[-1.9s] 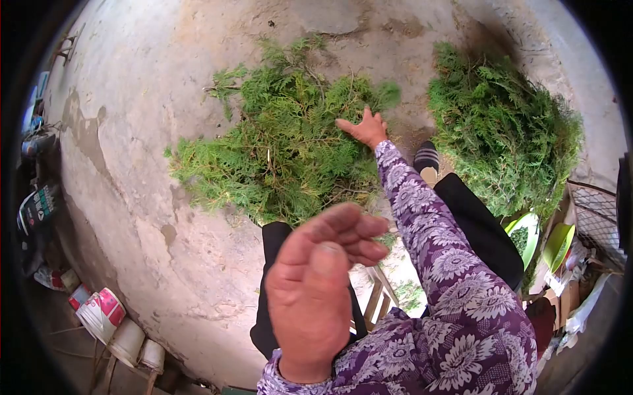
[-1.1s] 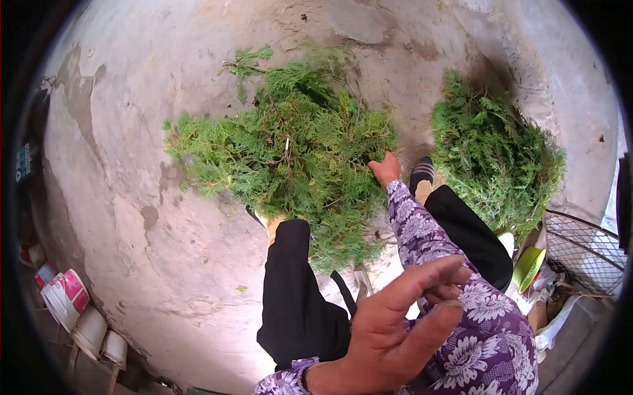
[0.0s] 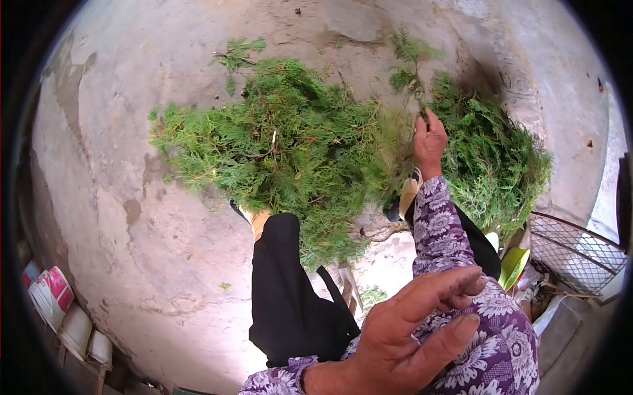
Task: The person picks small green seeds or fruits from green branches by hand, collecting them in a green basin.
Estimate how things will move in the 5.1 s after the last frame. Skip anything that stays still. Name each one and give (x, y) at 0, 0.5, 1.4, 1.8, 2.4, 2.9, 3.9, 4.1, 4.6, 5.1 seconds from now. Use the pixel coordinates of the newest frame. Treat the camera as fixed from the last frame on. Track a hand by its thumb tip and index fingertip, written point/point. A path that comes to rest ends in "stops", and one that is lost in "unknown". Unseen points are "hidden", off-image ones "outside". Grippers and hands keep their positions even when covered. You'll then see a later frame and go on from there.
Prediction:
thin cypress branch: (409, 71) (347, 102) hidden hidden hidden hidden hidden hidden hidden hidden
bunch of green cypress branches: (346, 143) (346, 143) (384, 133) (348, 142) (346, 150) (343, 153) (391, 170) (460, 156) (573, 173) (502, 161)
left hand: (466, 324)/(470, 264) (472, 315)/(476, 252) (463, 336)/(474, 265) (457, 333)/(468, 265) (459, 317)/(464, 259) (443, 318)/(444, 257) (255, 228)/(303, 184) (365, 194)/(385, 153) (461, 156)/(451, 140) (461, 144)/(432, 130)
right hand: (417, 121)/(420, 110) (337, 151)/(363, 117) (396, 165)/(400, 151) (355, 176)/(368, 157) (338, 191)/(358, 157) (338, 191)/(352, 163) (431, 204)/(434, 180) (503, 214)/(504, 186) (585, 220)/(588, 214) (512, 169)/(524, 172)

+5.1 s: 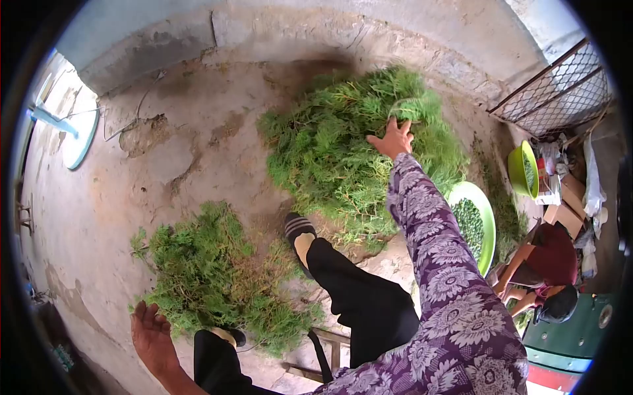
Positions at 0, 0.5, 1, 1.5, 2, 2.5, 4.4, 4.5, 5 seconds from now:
bunch of green cypress branches: (391, 118) (378, 108) (378, 108) hidden hidden hidden hidden hidden hidden
small cypress sprig: (280, 324) (280, 324) (280, 324) (280, 324) (253, 305) (274, 279) (325, 253) (299, 258) (294, 242)
left hand: (132, 316)/(141, 303) (134, 317)/(143, 303) (121, 337)/(129, 323) (118, 349)/(124, 335) unknown
right hand: (373, 136)/(398, 117) (389, 129)/(418, 106) (349, 131)/(374, 99) (262, 297)/(274, 290) (252, 306)/(265, 314) (277, 295)/(285, 284) (320, 278)/(324, 275) (298, 280)/(301, 278) (294, 268)/(299, 266)

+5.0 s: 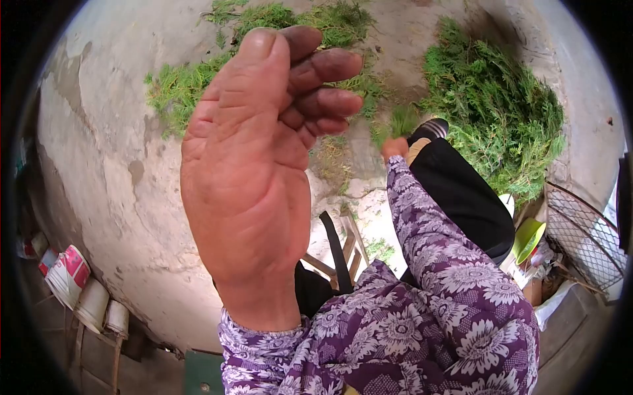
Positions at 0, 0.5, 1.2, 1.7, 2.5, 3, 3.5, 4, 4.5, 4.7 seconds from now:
small cypress sprig: (398, 123) (362, 139) (383, 138) (406, 67) (435, 73) (420, 51) (438, 188) (422, 126) (438, 151) (419, 112)
left hand: (234, 50)/(309, 38) (213, 56)/(296, 38) (203, 73)/(286, 50) (368, 62)/(386, 58) (424, 96)/(417, 95) (435, 116)/(425, 115) (377, 143)/(375, 137) (389, 144)/(382, 138) (391, 143)/(383, 137) (398, 136)/(388, 133)
right hand: (380, 145)/(385, 146) (356, 155)/(363, 157) (367, 155)/(374, 155) (402, 81)/(405, 86) (423, 85)/(427, 87) (415, 76)/(416, 70) (430, 205)/(429, 206) (423, 151)/(423, 140) (404, 153)/(405, 156) (419, 136)/(421, 132)

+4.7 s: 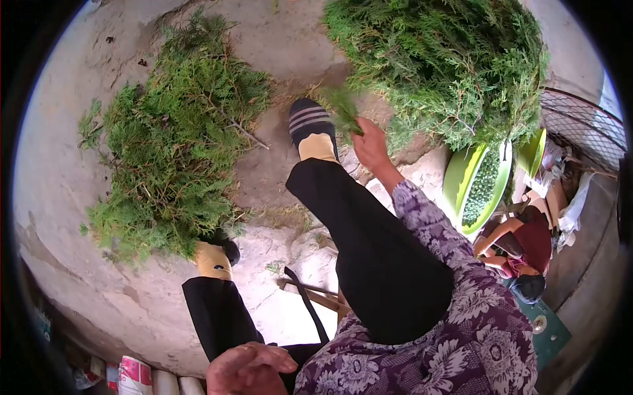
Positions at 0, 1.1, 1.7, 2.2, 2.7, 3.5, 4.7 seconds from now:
small cypress sprig: (343, 111) (387, 124) (335, 108) (316, 70) (232, 3) hidden hidden
bunch of green cypress branches: (196, 111) (196, 111) (196, 111) (196, 111) (196, 111) (179, 117) (186, 117)
left hand: outside/(239, 339) outside/(252, 327) (257, 374)/(271, 304) (244, 369)/(259, 308) (222, 358)/(237, 307) (218, 374)/(235, 317) unknown
right hand: (361, 133)/(363, 125) (379, 146)/(382, 143) (346, 132)/(346, 128) (327, 87)/(330, 80) (245, 21)/(250, 12) (181, 152)/(163, 114) (195, 128)/(177, 121)

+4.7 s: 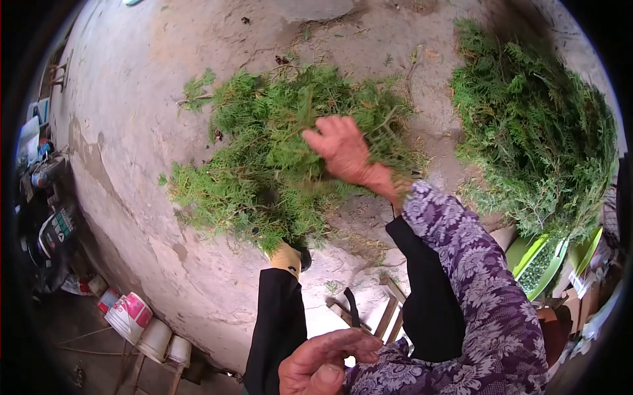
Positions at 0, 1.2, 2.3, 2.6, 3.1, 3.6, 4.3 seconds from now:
bunch of green cypress branches: (321, 133) (312, 128) (322, 126) (322, 127) (320, 124) (326, 126) (317, 145)
right hand: (328, 147)/(315, 135) (343, 164)/(334, 109) (329, 158)/(325, 112) (336, 145)/(321, 113) (337, 139)/(327, 116) (334, 150)/(336, 96) (334, 156)/(318, 130)

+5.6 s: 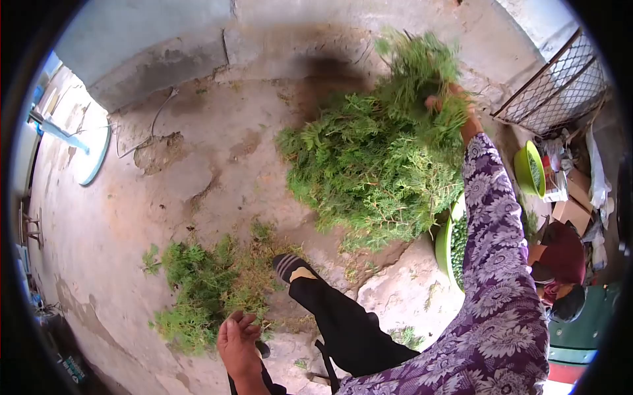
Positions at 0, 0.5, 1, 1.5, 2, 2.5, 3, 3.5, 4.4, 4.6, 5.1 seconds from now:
bunch of green cypress branches: (423, 87) (402, 132) (389, 144) hidden hidden hidden hidden hidden hidden hidden hidden
leafy cypress branch: (203, 311) (203, 311) (203, 311) (203, 311) (203, 311) (216, 300) (213, 287) (171, 289) (163, 293) stops
light green cypress sprig: (176, 328) (176, 328) (176, 328) (176, 328) (176, 328) (176, 328) (176, 328) (176, 328) (163, 317) (166, 351) (160, 315)
left hand: (228, 319)/(237, 313) (237, 311)/(247, 304) (229, 312)/(241, 304) (228, 348)/(231, 332) outside outside outside outside outside outside outside/(127, 392)
right hand: (432, 94)/(433, 87) (394, 154)/(412, 131) (428, 129)/(442, 109) (286, 197)/(279, 172) (194, 335)/(172, 322) (221, 306)/(211, 297) (210, 300)/(205, 290) (167, 310)/(170, 303) (174, 330)/(173, 323) (178, 366)/(178, 360) (163, 332)/(167, 323)

